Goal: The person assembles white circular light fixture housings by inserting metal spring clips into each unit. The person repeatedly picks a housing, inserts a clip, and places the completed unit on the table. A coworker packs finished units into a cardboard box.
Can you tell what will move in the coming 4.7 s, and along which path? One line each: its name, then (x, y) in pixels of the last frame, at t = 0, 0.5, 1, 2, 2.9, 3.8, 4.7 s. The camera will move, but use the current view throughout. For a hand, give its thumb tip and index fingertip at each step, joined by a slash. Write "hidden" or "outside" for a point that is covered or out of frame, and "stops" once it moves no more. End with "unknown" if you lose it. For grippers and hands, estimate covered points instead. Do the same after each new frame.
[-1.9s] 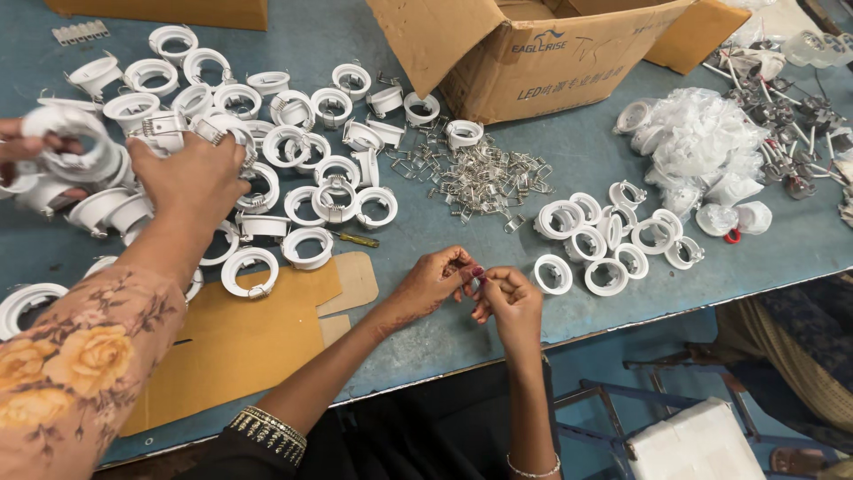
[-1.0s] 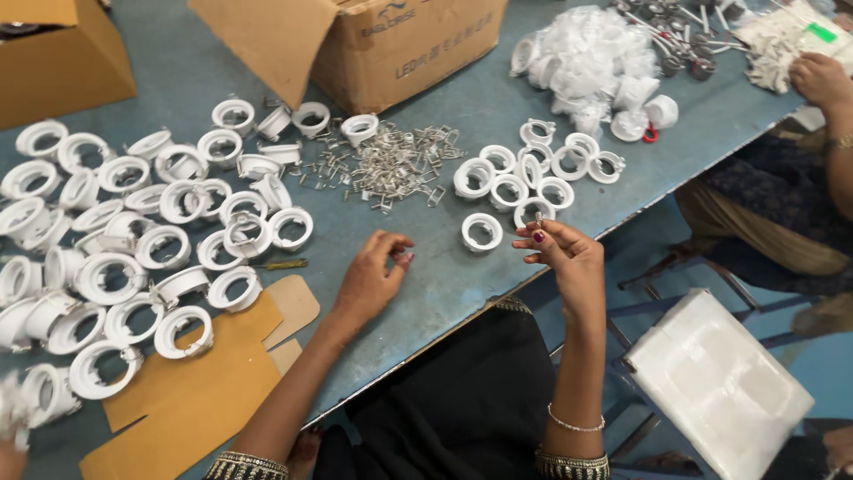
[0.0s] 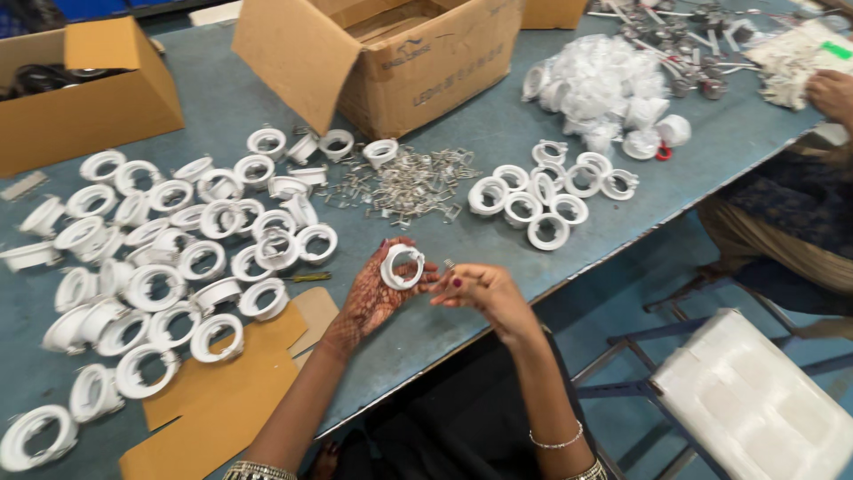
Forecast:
white circular light housing: (403, 267) (373, 287) (377, 295) (365, 294) (376, 303) (380, 297) (368, 290)
metal spring clip: (450, 269) (394, 306) (397, 301) (396, 321) (400, 332) (397, 322) (396, 311)
left hand: (390, 248)/(415, 246) (351, 265)/(388, 267) (372, 266)/(399, 274) (387, 286)/(389, 296) (397, 309)/(394, 290) (378, 274)/(396, 301) (392, 281)/(377, 270)
right hand: (458, 279)/(444, 282) (403, 299)/(392, 304) (403, 303)/(393, 309) (400, 314)/(390, 324) (401, 323)/(389, 327) (398, 314)/(387, 322) (394, 294)/(387, 300)

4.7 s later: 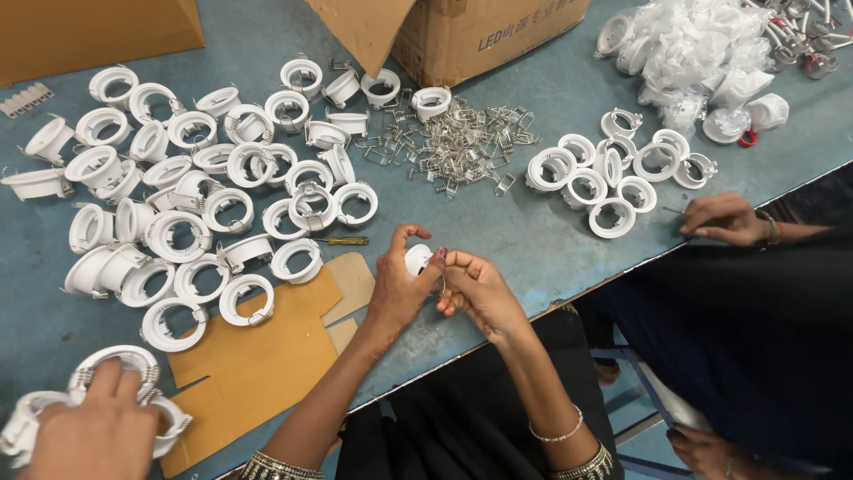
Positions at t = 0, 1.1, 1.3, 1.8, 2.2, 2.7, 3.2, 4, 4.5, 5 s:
metal spring clip: (443, 284) (464, 259) (449, 270) (435, 283) (433, 276) (434, 281) (436, 281) (442, 276) (446, 275) (441, 288)
left hand: (445, 253)/(428, 238) (409, 225)/(438, 231) (408, 224)/(433, 229) (417, 230)/(436, 238) (416, 226)/(436, 236) (411, 225)/(434, 237) (407, 222)/(435, 237) (406, 220)/(438, 238) (404, 227)/(440, 241) (431, 238)/(446, 252)
right hand: (443, 266)/(434, 271) (470, 257)/(459, 249) (456, 265)/(438, 262) (443, 276)/(424, 275) (440, 273)/(422, 272) (442, 275)/(423, 280) (444, 271)/(424, 277) (448, 268)/(430, 275) (451, 275)/(437, 279) (445, 283)/(431, 287)

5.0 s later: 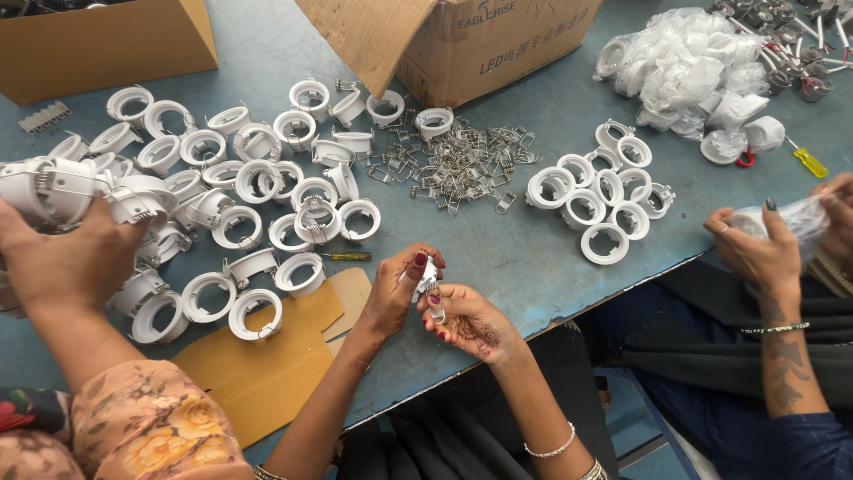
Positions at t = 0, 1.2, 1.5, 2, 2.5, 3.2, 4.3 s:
white circular light housing: (425, 277) (429, 285) (429, 287) (421, 286) (418, 280) (427, 294) (433, 309)
metal spring clip: (435, 305) (446, 310) (449, 315) (441, 313) (435, 276) (434, 263) (448, 279)
left hand: (421, 256)/(439, 269) (460, 292)/(444, 272) (455, 290)/(444, 272) (446, 288)/(437, 270) (432, 262)/(413, 244) (425, 253)/(432, 241) (439, 270)/(457, 278)
right hand: (438, 300)/(425, 303) (449, 302)/(441, 299) (452, 306)/(439, 302) (442, 299)/(434, 299) (437, 274)/(433, 276) (435, 264)/(433, 263) (446, 274)/(436, 266)

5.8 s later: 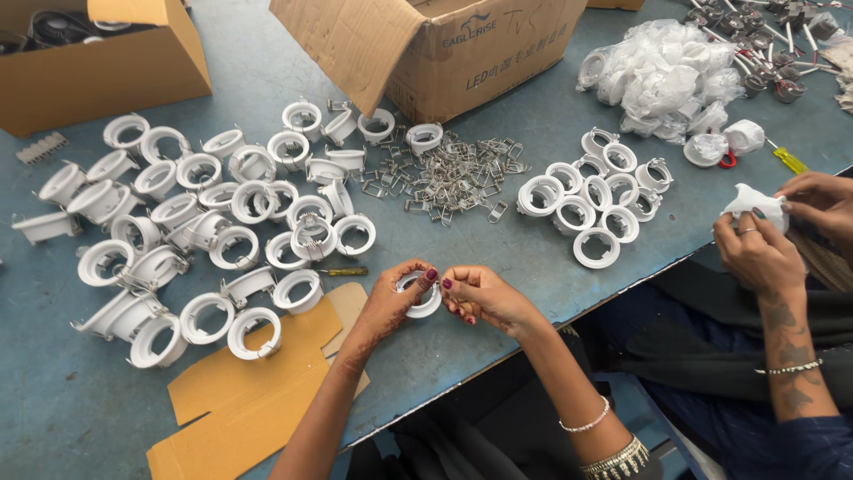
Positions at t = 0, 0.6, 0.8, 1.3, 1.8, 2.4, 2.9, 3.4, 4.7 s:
metal spring clip: (441, 284) (442, 285) (441, 288) (439, 287) (445, 288) (447, 289) (447, 291) (439, 296) (468, 246)
left hand: (434, 274)/(435, 279) (438, 280)/(437, 286) (437, 282)/(437, 292) (431, 276)/(434, 289) (435, 285)/(439, 285) (441, 298)/(431, 287) (431, 291)/(424, 276) (428, 288)/(420, 263) (431, 269)/(440, 262)
right hand: (445, 282)/(448, 297) (443, 287)/(443, 295) (444, 291)/(445, 297) (442, 287)/(443, 295) (453, 291)/(451, 296) (456, 284)/(456, 280) (455, 300)/(440, 279) (446, 306)/(438, 282) (484, 261)/(481, 253)

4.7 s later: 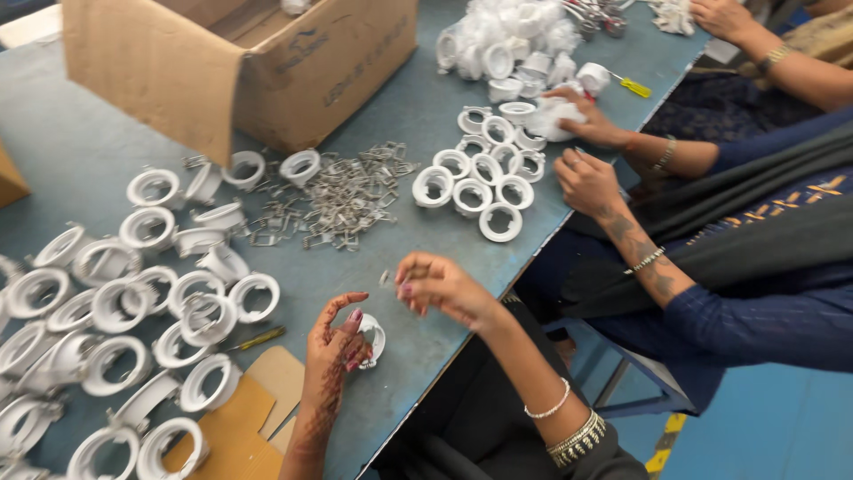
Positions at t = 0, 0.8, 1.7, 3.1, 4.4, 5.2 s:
metal spring clip: (388, 279) (377, 315) (368, 322) (352, 330) (388, 302) (384, 327)
left hand: (356, 316)/(365, 304) (365, 314)/(375, 320) (358, 308)/(368, 314) (337, 322)/(358, 324) (335, 328)/(373, 306) (359, 335)/(370, 322)
right hand: (407, 290)/(403, 281) (382, 316)/(378, 311) (369, 317)/(378, 312) (373, 343)/(354, 320) (402, 314)/(385, 302) (401, 327)/(380, 333)

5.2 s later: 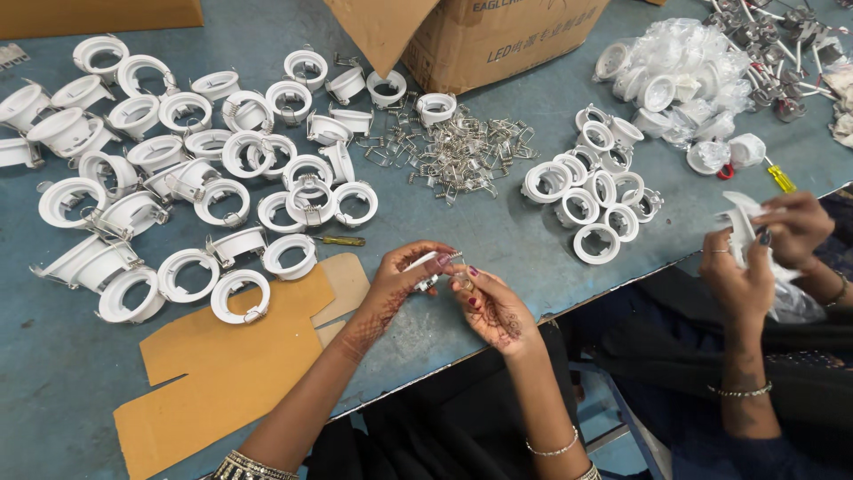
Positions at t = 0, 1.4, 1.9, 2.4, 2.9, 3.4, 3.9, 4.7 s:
white circular light housing: (425, 271) (431, 271) (431, 277) (428, 282) (430, 282) (432, 281) (440, 278) (440, 283)
metal spring clip: (458, 264) (441, 301) (444, 308) (443, 304) (449, 309) stops
left hand: (438, 259)/(448, 254) (420, 250)/(443, 262) (453, 273)/(440, 270) (453, 282)/(443, 282) (451, 284)/(447, 279) (457, 289)/(452, 280) (460, 284)/(463, 256) (467, 286)/(464, 273)
right hand: (475, 271)/(450, 268) (445, 298)/(431, 305) (446, 298)/(436, 310) (447, 300)/(439, 310) (459, 294)/(436, 304) (448, 304)/(435, 307) stops

